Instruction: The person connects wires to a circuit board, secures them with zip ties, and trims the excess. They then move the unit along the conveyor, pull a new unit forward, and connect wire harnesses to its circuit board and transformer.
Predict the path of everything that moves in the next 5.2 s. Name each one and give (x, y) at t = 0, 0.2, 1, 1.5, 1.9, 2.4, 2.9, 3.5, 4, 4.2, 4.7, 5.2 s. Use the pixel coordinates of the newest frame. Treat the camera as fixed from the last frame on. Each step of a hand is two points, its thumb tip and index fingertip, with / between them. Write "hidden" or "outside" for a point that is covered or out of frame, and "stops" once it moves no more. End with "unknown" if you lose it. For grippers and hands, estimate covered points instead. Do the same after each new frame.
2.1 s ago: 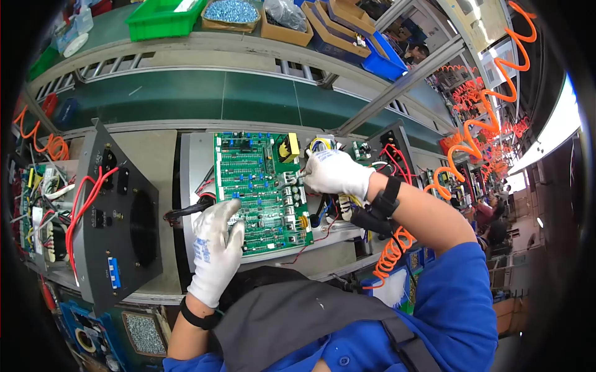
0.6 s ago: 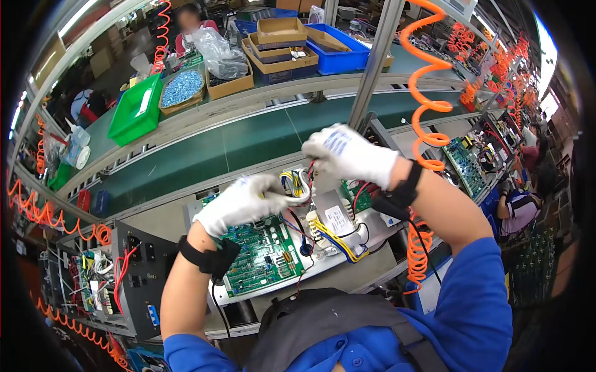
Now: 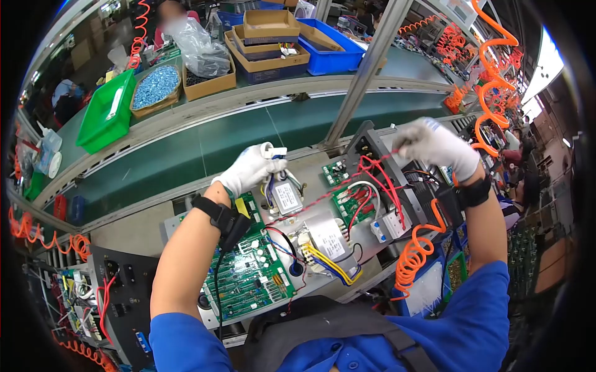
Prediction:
yellow, blue and white wire harness with white connector: (272, 175) (267, 176) (258, 167) (224, 178) (222, 183) (218, 193) (220, 198) (227, 188) (229, 198) (226, 198) (232, 221) (231, 220)
twisted red and black wire: (332, 191) (332, 178) (303, 218) (307, 218) (306, 219) (296, 220) stops
green transformer wire: hidden hidden hidden (283, 192) (283, 192) (283, 192) (317, 173) (305, 168) (317, 182) (318, 183) (312, 187) (312, 187)
thick white transformer cable: (292, 178) (292, 178) (292, 178) (292, 178) (292, 178) (292, 178) (292, 178) (292, 178) (292, 178) (292, 178) (292, 178) (264, 162)
left hand: (286, 165)/(279, 165) (278, 166)/(264, 163) (252, 150)/(255, 135) (198, 163)/(201, 154) (197, 169)/(197, 159) (191, 185)/(191, 176) (190, 189)/(191, 184) (198, 180)/(201, 172) (196, 190)/(196, 179) (195, 192)/(195, 181) (204, 242)/(213, 228) (207, 248)/(214, 237)
right hand: (405, 156)/(401, 154) (416, 112)/(403, 105) (348, 168)/(350, 165) (346, 172)/(355, 169) (344, 173)/(354, 170) (308, 178)/(328, 177) (365, 139)/(363, 139) (321, 181)/(322, 173) (348, 206)/(348, 198) (347, 207)/(347, 199) (310, 173)/(310, 170) (254, 145)/(254, 165)

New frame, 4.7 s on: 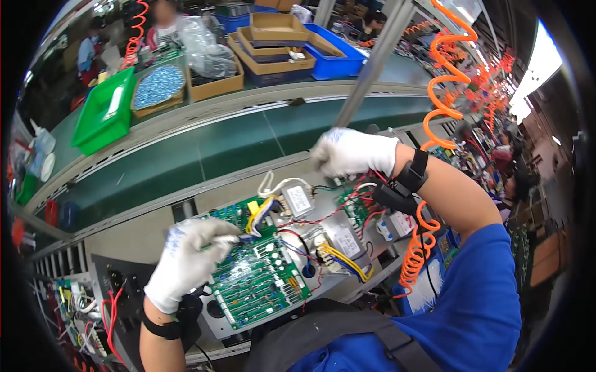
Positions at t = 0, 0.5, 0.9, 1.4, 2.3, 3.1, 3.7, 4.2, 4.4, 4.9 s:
yellow, blue and white wire harness with white connector: (253, 224) (252, 224) (270, 222) (259, 208) (250, 197) (255, 194) (263, 218) (261, 222) (279, 240) (250, 267)
thick white transformer cable: (282, 182) (280, 164) (321, 168) (338, 159) (336, 179) (337, 179) (336, 174) stops
left hand: (224, 247)/(233, 233) (228, 254)/(234, 241) (257, 235)/(263, 227) (248, 194)/(249, 178) (223, 202)/(219, 196) (228, 199)/(222, 196) (245, 233)/(242, 219) (248, 232)/(242, 214) (245, 264)/(260, 252) (243, 263)/(263, 270)
right hand: (326, 175)/(324, 172) (273, 147)/(270, 168) (329, 110)/(313, 124) (334, 113)/(339, 110) (348, 164)/(351, 163) (350, 166)/(348, 163) (278, 212)/(250, 193) (262, 234)/(258, 215) (284, 200)/(258, 190) (266, 261)/(255, 255)

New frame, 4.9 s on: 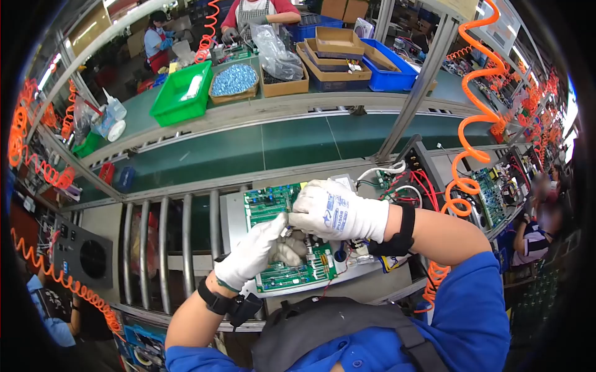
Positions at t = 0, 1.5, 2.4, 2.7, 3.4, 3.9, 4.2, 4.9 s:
yellow, blue and white wire harness with white connector: (290, 226) (310, 236) (316, 237) (314, 242) (336, 193) (341, 194) (340, 193) (337, 189)
left hand: (285, 217)/(300, 233) (263, 225)/(269, 224) (284, 239)/(284, 227) (304, 248)/(298, 236) (265, 273)/(265, 251) (262, 273)/(265, 251) stops
right hand: (304, 225)/(297, 218) (307, 238)/(302, 230) (308, 239)/(308, 230) (318, 249)/(307, 238) (332, 235)/(337, 233) (328, 234)/(334, 232) (323, 234)/(332, 230) (325, 235)/(329, 226)

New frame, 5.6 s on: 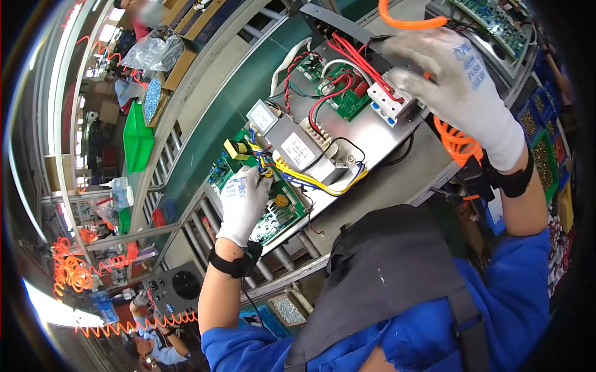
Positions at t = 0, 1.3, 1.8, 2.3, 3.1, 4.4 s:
yellow, blue and white wire harness with white connector: (260, 159) (233, 160) stops
thin red and black wire with small white plug: (310, 214) (256, 226) (238, 192) (255, 156) (290, 93) (275, 82)
left hand: (267, 179)/(257, 183) (232, 244)/(225, 217) (210, 219)/(220, 200) (241, 155)/(245, 152) (272, 111)/(280, 107) (261, 126)/(260, 116)
right hand: (397, 72)/(394, 43) (457, 104)/(452, 57) (265, 132)/(263, 123) (298, 96)/(303, 97) (260, 78)/(260, 84) (299, 88)/(303, 82)

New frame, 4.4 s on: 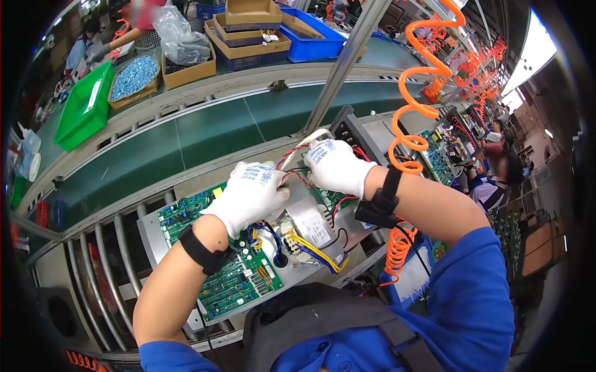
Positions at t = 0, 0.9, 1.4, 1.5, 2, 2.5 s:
thin red and black wire with small white plug: (289, 157) (290, 175) (298, 178) (299, 178) (297, 182) (293, 179)
left hand: (281, 194)/(278, 183) (241, 222)/(242, 205) (149, 289)/(146, 270) (167, 293)/(165, 277) (178, 291)/(172, 276) (178, 292)/(173, 277)
right hand: (317, 175)/(317, 171) (309, 149)/(307, 153) (307, 152)/(313, 148) (308, 152)/(314, 148) (307, 155)/(314, 148) (310, 164)/(315, 159)

